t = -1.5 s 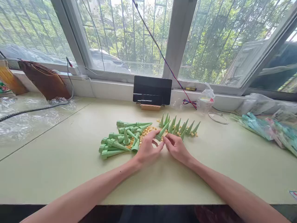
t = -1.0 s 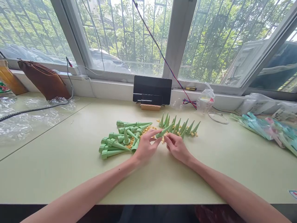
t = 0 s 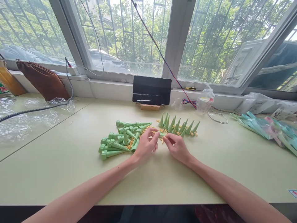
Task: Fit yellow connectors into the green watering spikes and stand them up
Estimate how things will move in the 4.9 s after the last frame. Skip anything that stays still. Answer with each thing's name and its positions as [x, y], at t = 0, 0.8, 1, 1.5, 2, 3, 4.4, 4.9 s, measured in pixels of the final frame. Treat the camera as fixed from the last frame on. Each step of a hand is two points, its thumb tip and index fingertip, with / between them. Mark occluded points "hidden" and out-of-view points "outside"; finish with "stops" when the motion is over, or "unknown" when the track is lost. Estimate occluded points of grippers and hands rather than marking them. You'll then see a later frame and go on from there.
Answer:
left hand: [161, 132]/[159, 133] [161, 134]/[160, 130] [162, 133]/[161, 129] [162, 135]/[163, 127] [162, 134]/[163, 127] [161, 134]/[163, 141] [160, 135]/[164, 129] [160, 135]/[164, 132]

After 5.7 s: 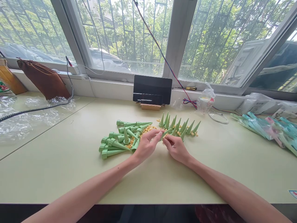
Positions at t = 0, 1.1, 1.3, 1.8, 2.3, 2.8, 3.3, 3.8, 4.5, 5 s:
left hand: [162, 133]/[166, 133] [165, 136]/[165, 140] [165, 136]/[165, 138] [164, 136]/[165, 137] [164, 136]/[162, 131] [164, 136]/[162, 134] [164, 136]/[164, 134] [164, 137]/[163, 134] [165, 137]/[164, 133] [164, 139]/[163, 135]

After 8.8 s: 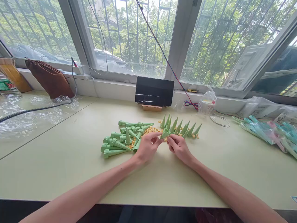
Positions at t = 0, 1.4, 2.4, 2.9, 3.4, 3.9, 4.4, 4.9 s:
green watering spike: [165, 134] [162, 137] stops
right hand: [168, 137]/[171, 145] [166, 140]/[171, 149] [165, 140]/[171, 149] [165, 140]/[170, 149] [164, 143]/[166, 151] stops

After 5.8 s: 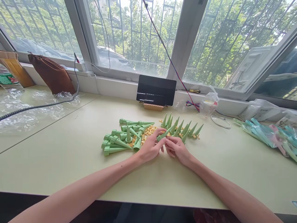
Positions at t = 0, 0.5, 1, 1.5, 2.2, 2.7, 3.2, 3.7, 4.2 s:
left hand: [167, 139]/[167, 132] [166, 137]/[168, 134] [166, 137]/[168, 133] [167, 138]/[169, 134] [168, 137]/[169, 132] [165, 133]/[164, 134] [167, 134]/[164, 139] [167, 136]/[169, 135] [167, 136]/[167, 131]

